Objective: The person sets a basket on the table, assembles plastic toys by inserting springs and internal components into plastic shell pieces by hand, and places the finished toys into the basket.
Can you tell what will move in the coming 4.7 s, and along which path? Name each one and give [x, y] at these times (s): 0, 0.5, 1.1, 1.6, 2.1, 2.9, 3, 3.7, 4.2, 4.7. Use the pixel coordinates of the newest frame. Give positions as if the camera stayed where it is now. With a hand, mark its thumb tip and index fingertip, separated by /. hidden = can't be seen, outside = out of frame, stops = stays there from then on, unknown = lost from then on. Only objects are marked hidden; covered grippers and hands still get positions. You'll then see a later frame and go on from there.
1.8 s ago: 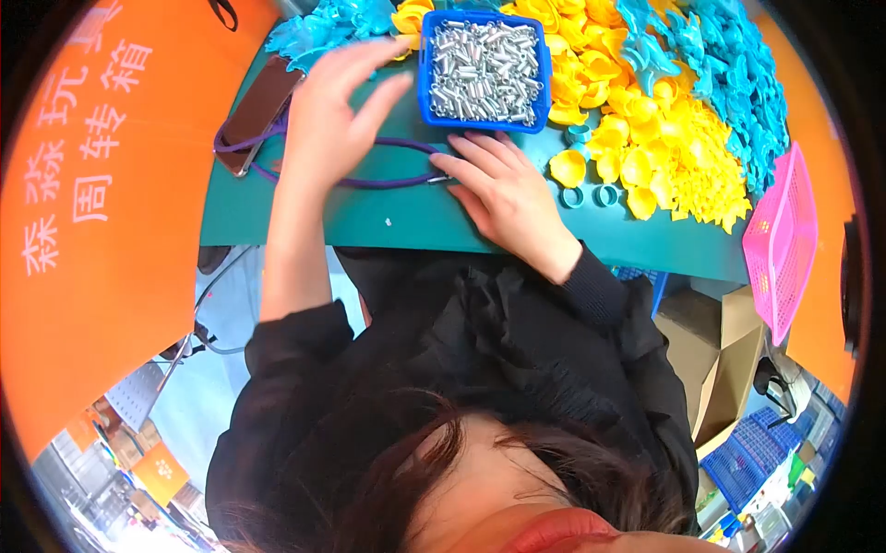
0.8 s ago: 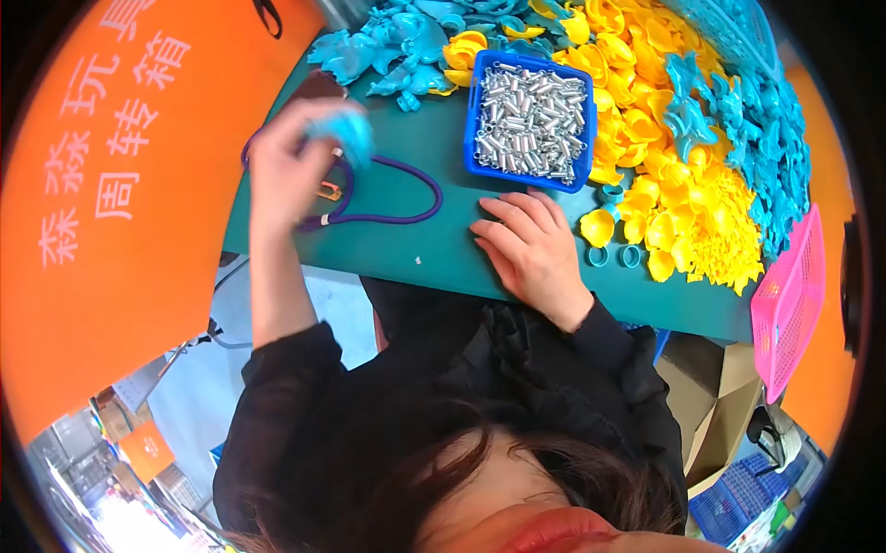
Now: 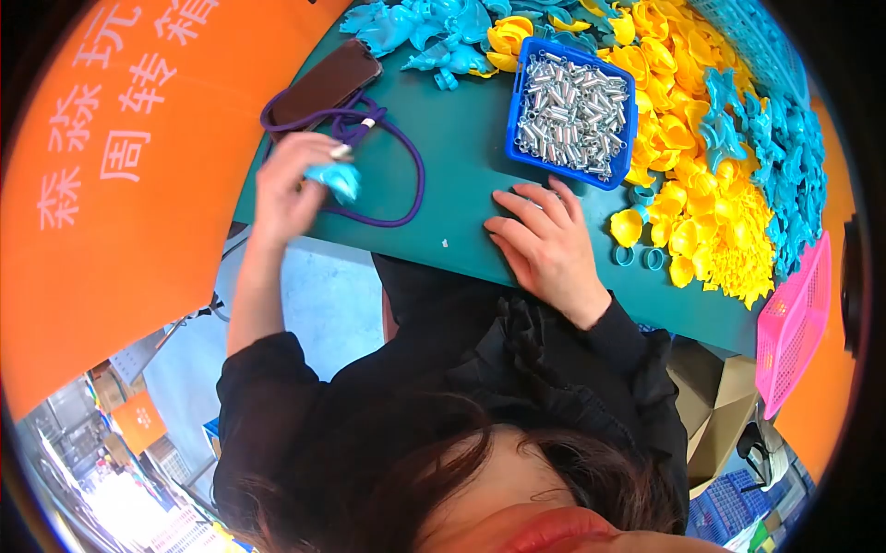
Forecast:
blue dinosaur shell half: [335, 180] [305, 154] [570, 226] [474, 188] [504, 209] [566, 254] [567, 254] [569, 277] [553, 243] [591, 233]
purple phone lanyard: [354, 152] [323, 148] stops
small metal spring: hidden hidden hidden [578, 212] [581, 203] [594, 235] [596, 235] [597, 254] [561, 200] [593, 196]
left hand: [332, 179]/[334, 168] [294, 163]/[292, 158] [574, 259]/[576, 194] [448, 189]/[492, 147] [461, 174]/[520, 161] [564, 198]/[581, 233] [567, 200]/[582, 237] [590, 219]/[590, 282] [547, 198]/[579, 220] [595, 234]/[594, 200]
right hand: [506, 237]/[502, 225] [508, 237]/[503, 224] [589, 234]/[597, 215] [615, 246]/[622, 240] [589, 218]/[596, 217] [604, 236]/[601, 234] [604, 236]/[603, 235] [606, 255]/[611, 261] [664, 252]/[666, 237] [644, 245]/[640, 230]

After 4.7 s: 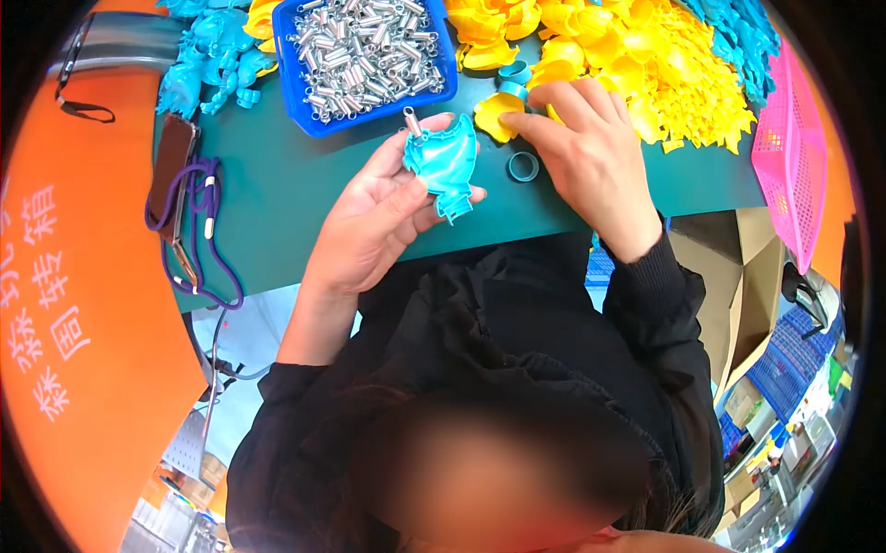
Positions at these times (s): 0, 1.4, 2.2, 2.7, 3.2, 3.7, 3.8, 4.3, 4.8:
blue dinosaur shell half: [444, 163] [437, 188] [458, 137] [457, 152] [475, 174] [463, 166] [483, 144] [487, 155] [504, 159]
small metal spring: [413, 123] [442, 133] [458, 126] [440, 179] [463, 227] [443, 205] [451, 179] [430, 128] [466, 114]
yellow belly piece: [498, 116] [466, 185] [468, 170] [458, 198] [478, 212] [462, 206] [466, 193] [448, 184] [469, 166]
left hand: [427, 171]/[438, 120] [461, 237]/[437, 120] [473, 191]/[436, 96] [466, 203]/[428, 116] [487, 235]/[461, 128] [472, 224]/[451, 124] [473, 209]/[452, 119] [435, 169]/[458, 120] [444, 135]/[495, 133]
right hand: [540, 136]/[523, 121] [491, 180]/[466, 186] [489, 185]/[483, 172] [482, 211]/[485, 193] [508, 224]/[503, 207] [489, 222]/[492, 202] [495, 220]/[500, 192] [678, 154]/[683, 148] [672, 142]/[680, 136]

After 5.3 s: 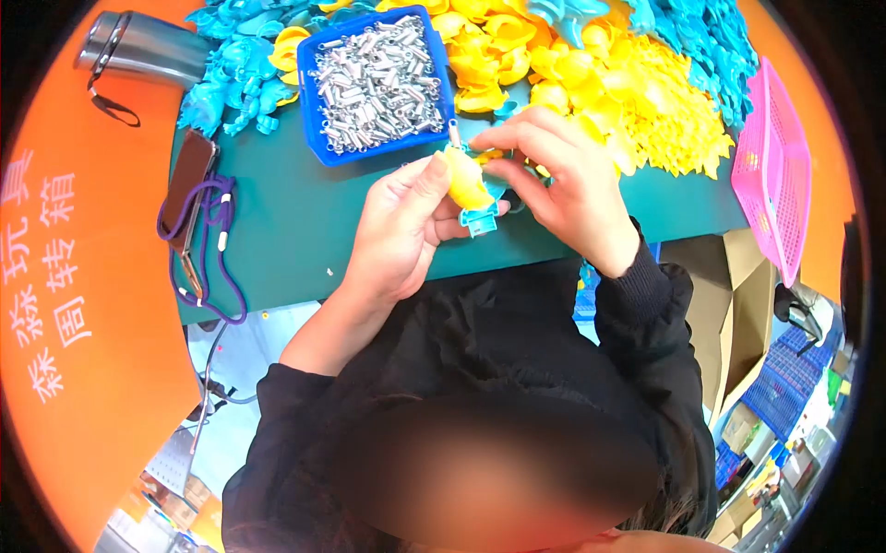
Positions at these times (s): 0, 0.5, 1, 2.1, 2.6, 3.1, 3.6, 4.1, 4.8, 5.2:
blue dinosaur shell half: [478, 198] [465, 172] [461, 194] [419, 164] [412, 175] [405, 182] [403, 184] [411, 201] [407, 185] [419, 196]
small metal spring: [454, 135] [430, 113] [424, 127] [372, 130] [373, 128] [391, 166] [393, 165] [415, 172] [390, 155] [404, 153]
yellow belly piece: [465, 181] [443, 160] [441, 178] [392, 175] [407, 178] [423, 213] [424, 212] [440, 219] [428, 189] [440, 196]
small yellow spine piece: [487, 156] [474, 131] [455, 136] [412, 128] [402, 122] [412, 144] [409, 148] [420, 155] hidden hidden
blue dinosaur shell half: hidden hidden outside outside [437, 150] [435, 173] [418, 190] [420, 199] [423, 190] [425, 197]
left hand: [436, 156]/[477, 158] [401, 139]/[459, 140] [396, 154]/[455, 154] [351, 156]/[404, 141] [393, 199]/[398, 127] [418, 246]/[384, 146] [422, 246]/[382, 151] [439, 249]/[394, 163] [429, 206]/[408, 147] [445, 218]/[401, 142]
right hand: [498, 163]/[491, 146] [499, 143]/[499, 127] [495, 140]/[466, 123] [576, 10]/outside [509, 152]/[488, 110] [511, 175]/[496, 119] [497, 198]/[485, 146] [480, 218]/[470, 169] [450, 216]/[438, 146] [467, 202]/[447, 148]

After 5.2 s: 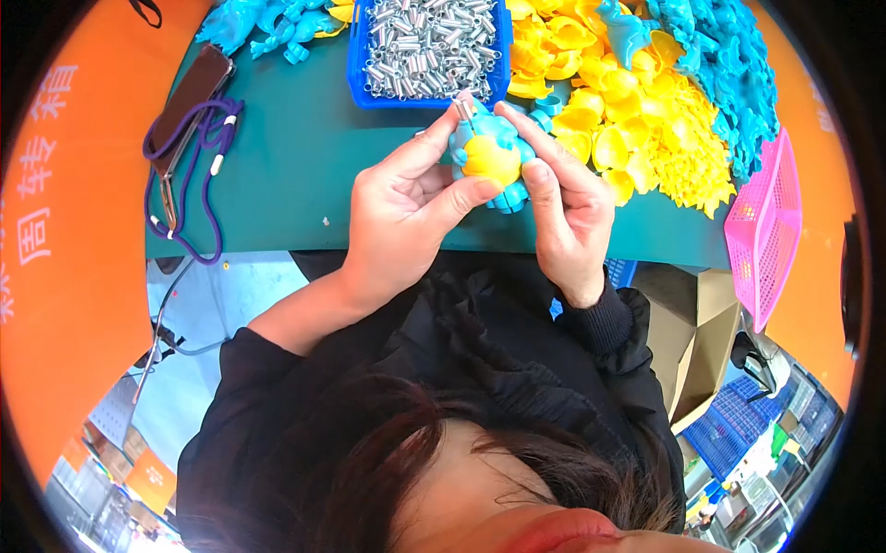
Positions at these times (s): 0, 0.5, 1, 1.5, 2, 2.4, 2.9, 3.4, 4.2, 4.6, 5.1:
blue dinosaur shell half: [468, 155] [459, 183] [473, 184] [433, 178] [474, 202] [484, 212] [487, 203] [783, 194] hidden hidden hidden
small metal spring: [465, 108] [426, 130] [436, 148] [375, 162] [419, 184] [425, 189] [423, 176] hidden hidden hidden hidden
yellow belly piece: [490, 160] [480, 171] [495, 172] [432, 156] [477, 183] [484, 192] [486, 178] hidden hidden hidden hidden
blue dinosaur shell half: [509, 149] [498, 159] [497, 154] [449, 147] [488, 163] [496, 172] [497, 157] [788, 188] hidden hidden hidden
blue plastic ring: hidden hidden hidden [579, 186] [538, 191] [548, 206] [543, 189] [791, 221] hidden hidden hidden
blue dinosaur shell half: hidden hidden hidden hidden hidden hidden hidden outside outside [359, 120] [367, 148]
small metal spring: hidden hidden hidden hidden hidden hidden hidden [441, 143] [441, 143] [441, 143] [458, 136]
left hand: [493, 183]/[459, 98] [474, 229]/[470, 115] [486, 223]/[478, 126] [438, 192]/[439, 121] [495, 235]/[486, 134] [501, 245]/[492, 143] [508, 239]/[487, 108] outside [275, 7]/outside [343, 102]/[354, 66] [376, 141]/[371, 98]
right hand: [518, 173]/[507, 117] [500, 213]/[511, 126] [497, 221]/[517, 169] [572, 198]/[586, 183] [531, 214]/[559, 168] [525, 234]/[551, 202] [531, 218]/[551, 181] [795, 235]/[796, 227] [724, 180]/[730, 169] [524, 196]/[528, 172] [466, 148]/[471, 140]

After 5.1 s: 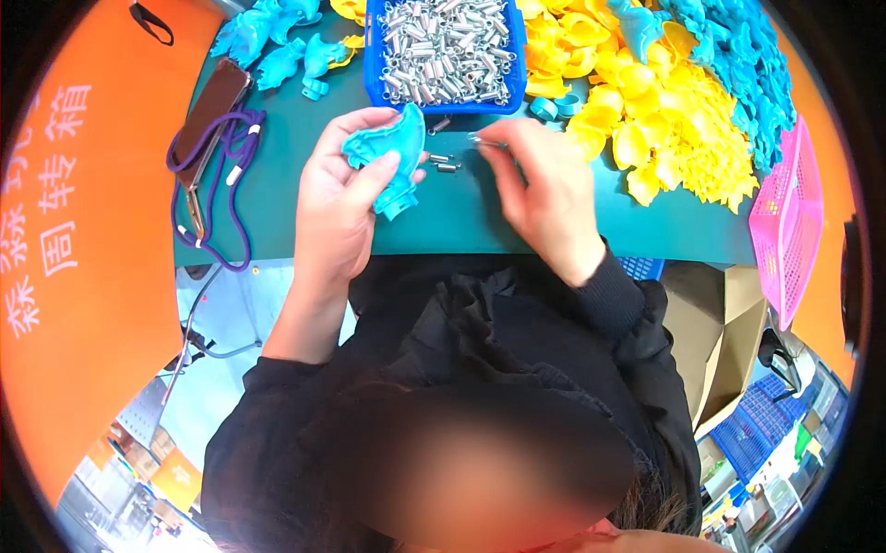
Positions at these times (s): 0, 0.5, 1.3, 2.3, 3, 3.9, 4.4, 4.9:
blue dinosaur shell half: [389, 156] [471, 180] [477, 236] [497, 165] [489, 159] [507, 186] [520, 161] [516, 172]
small metal spring: [479, 140] [495, 160] [503, 202] [498, 116] [472, 110] [519, 130] [525, 153] [486, 215]
yellow belly piece: [584, 141] [584, 141] [584, 141] [584, 141] [542, 166] [535, 189] [530, 193] [519, 218]
left hand: [397, 150]/[390, 106] [473, 160]/[497, 146] [494, 210]/[512, 217] [481, 179]/[484, 112] [478, 185]/[469, 104] [509, 220]/[515, 130] [517, 212]/[513, 118] [520, 215]/[503, 117]
right hand: [488, 152]/[491, 144] [508, 168]/[511, 165] [522, 191]/[524, 191] [579, 163]/[589, 154] [551, 174]/[546, 170] [560, 181]/[543, 202] [538, 209]/[537, 195] [521, 234]/[535, 214]

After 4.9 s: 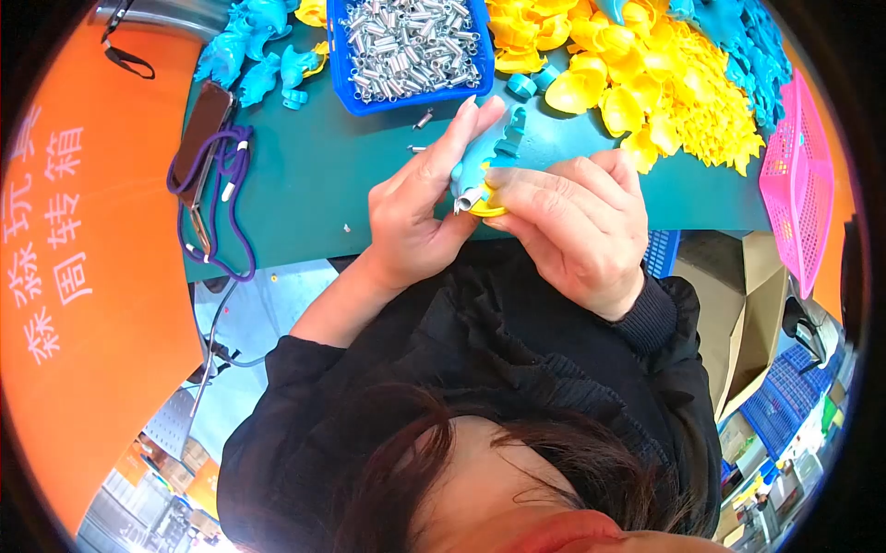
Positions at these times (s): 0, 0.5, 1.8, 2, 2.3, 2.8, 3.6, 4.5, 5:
blue dinosaur shell half: [485, 152] [500, 123] [494, 136] [498, 150] [501, 181] [507, 187] [438, 133] [454, 121] [441, 102]
small metal spring: [467, 200] [471, 153] [447, 112] [451, 114] [468, 122] [477, 127] [392, 104] [410, 97] [393, 83]
yellow belly piece: [489, 199] [491, 167] [477, 156] [477, 163] [478, 169] [486, 172] [413, 145] [435, 137] [423, 121]
small yellow spine piece: hidden hidden hidden [556, 118] [510, 133] [504, 141] [425, 103] [443, 90] [425, 71]
blue dinosaur shell half: hidden hidden hidden hidden hidden hidden hidden outside [581, 5]
left hand: [501, 196]/[461, 98] [484, 170]/[473, 95] [447, 135]/[479, 111] [440, 136]/[489, 131] [432, 135]/[498, 147] [439, 138]/[501, 152] [385, 128]/[430, 109] [425, 136]/[444, 98] [411, 122]/[430, 83]
right hand: [499, 216]/[507, 193] [518, 190]/[519, 160] [635, 108]/[628, 73] [566, 120]/[560, 103] [513, 143]/[518, 135] [522, 149]/[526, 137] [621, 119]/[620, 104] [682, 15]/outside [597, 26]/outside

